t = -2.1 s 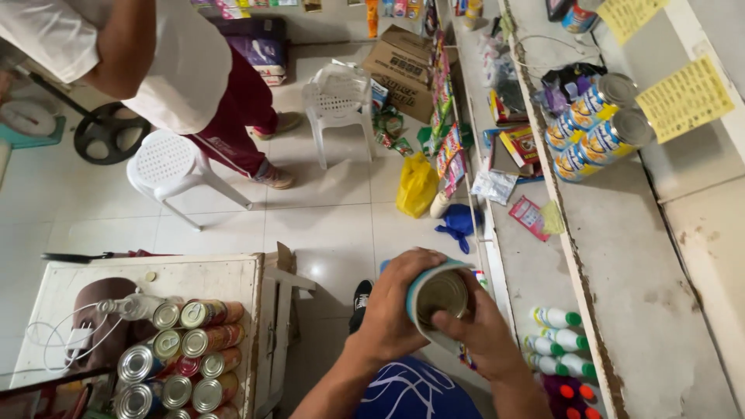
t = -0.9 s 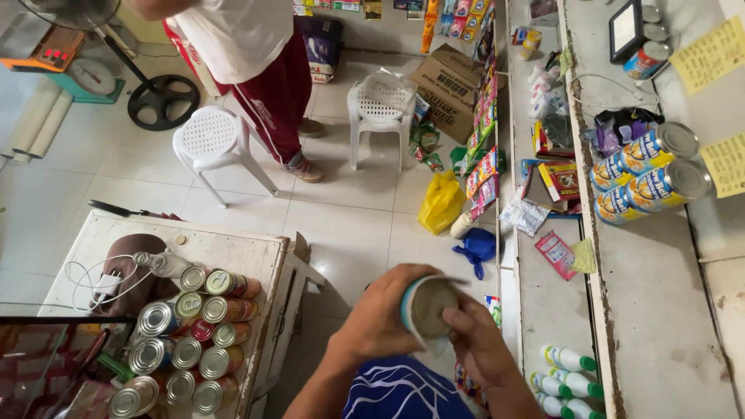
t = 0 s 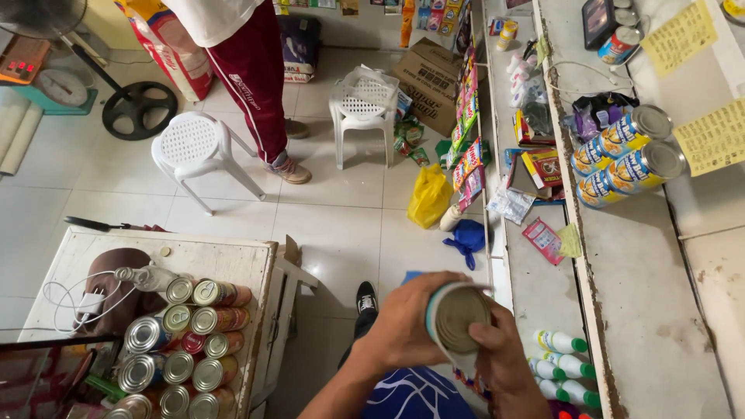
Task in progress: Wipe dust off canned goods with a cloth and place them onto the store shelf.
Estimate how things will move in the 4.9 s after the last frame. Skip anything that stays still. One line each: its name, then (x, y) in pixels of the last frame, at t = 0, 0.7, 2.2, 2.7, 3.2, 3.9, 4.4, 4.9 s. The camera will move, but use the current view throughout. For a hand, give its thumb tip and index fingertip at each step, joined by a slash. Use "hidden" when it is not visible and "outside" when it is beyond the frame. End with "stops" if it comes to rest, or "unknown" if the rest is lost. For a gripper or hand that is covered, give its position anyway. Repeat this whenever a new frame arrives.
red corned beef can: (461, 319) (454, 333) (389, 209) (444, 241) (510, 272) (470, 247) (464, 237) (470, 218)
blue and grey cloth: (433, 318) (427, 340) (363, 209) (419, 239) (489, 268) (454, 216) (453, 206) (459, 185)
left hand: (458, 351)/(460, 279) (443, 369)/(471, 307) (394, 228)/(386, 167) (438, 267)/(452, 204) (511, 294)/(531, 231) (457, 240)/(505, 203) (452, 237)/(509, 212) (463, 223)/(517, 184)
right hand: (475, 328)/(457, 301) (474, 345)/(449, 319) (400, 217)/(398, 203) (465, 259)/(447, 252) (526, 285)/(503, 273) (465, 270)/(472, 254) (462, 262)/(463, 252) (476, 246)/(479, 238)

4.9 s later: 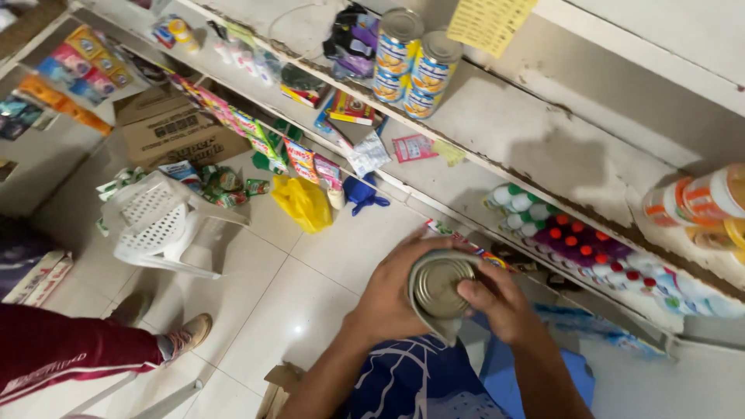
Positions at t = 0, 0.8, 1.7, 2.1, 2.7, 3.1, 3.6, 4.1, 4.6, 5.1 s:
red corned beef can: (443, 287) (431, 286) (426, 274) (431, 289) (435, 288) (445, 313) (452, 322) (443, 305) (457, 300) (444, 284)
blue and grey cloth: (417, 297) (402, 301) (397, 294) (401, 306) (406, 305) (417, 321) (423, 332) (415, 314) (430, 305) (420, 289)
left hand: (462, 319)/(455, 242) (449, 313)/(435, 241) (440, 296)/(421, 239) (442, 322)/(432, 252) (439, 313)/(435, 255) (436, 348)/(452, 278) (450, 346)/(463, 291) (440, 349)/(456, 277) (456, 336)/(467, 269) (462, 312)/(451, 242)
right hand: (465, 288)/(450, 270) (439, 296)/(439, 275) (443, 295)/(432, 249) (454, 292)/(437, 267) (447, 295)/(433, 269) (458, 315)/(442, 292) (466, 329)/(445, 283) (453, 315)/(435, 286) (451, 317)/(441, 294) (444, 295)/(444, 257)

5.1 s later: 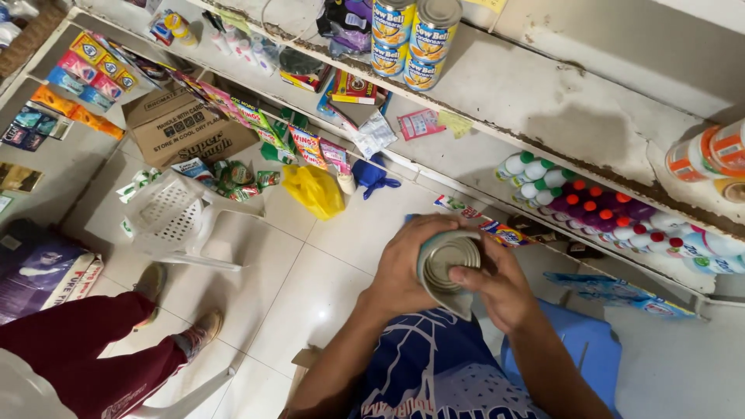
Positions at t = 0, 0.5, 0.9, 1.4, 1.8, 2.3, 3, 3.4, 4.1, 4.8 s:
red corned beef can: (451, 264) (451, 258) (462, 283) (452, 264) (452, 278) (452, 272) (462, 278) (455, 246) (458, 247) (467, 249)
blue and grey cloth: (425, 271) (423, 268) (434, 291) (424, 266) (425, 283) (425, 278) (435, 285) (430, 249) (431, 253) (442, 256)
left hand: (469, 292)/(454, 222) (472, 280)/(453, 214) (466, 328)/(478, 252) (481, 278)/(445, 222) (464, 308)/(460, 239) (467, 298)/(454, 231) (470, 315)/(471, 239) (479, 274)/(453, 207) (486, 284)/(464, 208) (492, 283)/(470, 209)
right hand: (451, 276)/(451, 237) (458, 275)/(448, 247) (468, 307)/(447, 277) (456, 277)/(444, 255) (454, 290)/(442, 257) (456, 285)/(450, 264) (469, 290)/(459, 264) (458, 263)/(456, 237) (455, 266)/(455, 231) (477, 265)/(463, 244)

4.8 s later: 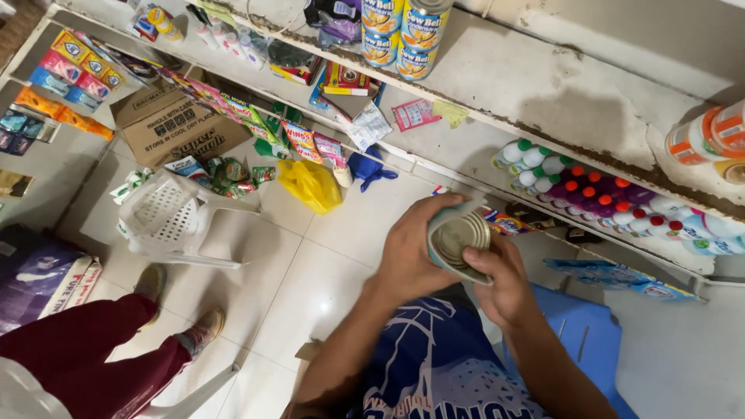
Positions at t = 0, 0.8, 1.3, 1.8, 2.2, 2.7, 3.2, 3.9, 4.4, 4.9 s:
red corned beef can: (459, 239) (462, 251) (474, 276) (464, 268) (448, 273) (443, 266) (446, 245) (456, 221) (487, 216) (492, 211)
blue and grey cloth: (433, 247) (434, 253) (444, 277) (434, 272) (420, 278) (416, 277) (420, 267) (409, 224) (431, 219) (429, 243)
left hand: (484, 271)/(459, 198) (477, 284)/(465, 207) (478, 304)/(476, 229) (469, 304)/(470, 234) (451, 318)/(462, 244) (454, 299)/(450, 230) (458, 269)/(424, 196) (432, 239)/(433, 176) (459, 241)/(464, 179) (391, 224)/(449, 202)
right hand: (470, 254)/(455, 233) (470, 260)/(456, 238) (490, 280)/(472, 255) (465, 284)/(453, 260) (451, 286)/(434, 258) (455, 273)/(446, 250) (478, 241)/(452, 233) (433, 256)/(479, 193) (494, 235)/(494, 212) (451, 238)/(526, 198)

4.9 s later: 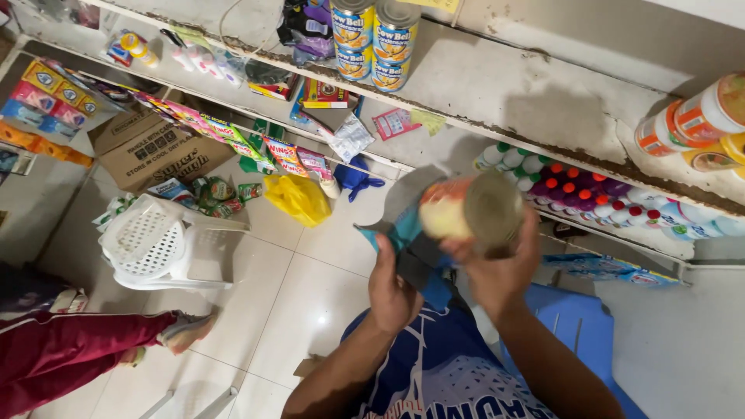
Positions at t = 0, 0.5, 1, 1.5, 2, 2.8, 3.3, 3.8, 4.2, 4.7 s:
red corned beef can: (470, 214) (438, 244) (452, 245) (448, 228) (490, 239) (637, 209) (678, 206) (690, 185) (680, 164) (705, 149)
blue and grey cloth: (412, 249) (392, 242) (391, 227) (396, 222) (470, 219) (644, 165) (693, 162) (668, 176) (619, 157) (673, 157)
left hand: (374, 234)/(429, 208) (352, 232)/(414, 214) (406, 243)/(424, 203) (401, 255)/(417, 207) (489, 239)/(496, 202) (669, 181)/(659, 181) (721, 180)/(707, 157) (700, 198)/(658, 138) (642, 179)/(630, 153) (707, 177)/(678, 132)
right hand: (434, 243)/(501, 199) (391, 270)/(459, 212) (407, 274)/(458, 213) (428, 274)/(478, 203) (471, 268)/(500, 205) (586, 227)/(652, 169) (633, 223)/(710, 164) (649, 206)/(743, 158) (649, 204)/(740, 153) (658, 183)/outside

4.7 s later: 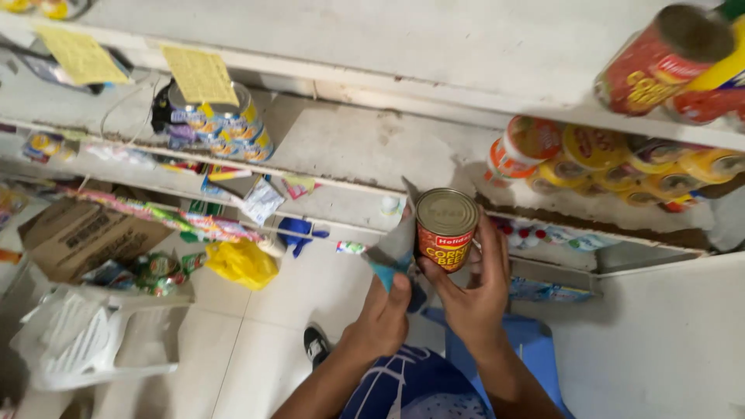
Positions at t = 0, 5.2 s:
red corned beef can: (446, 229) (578, 17)
right hand: (422, 261)/(475, 209) (538, 44)/(609, 26)

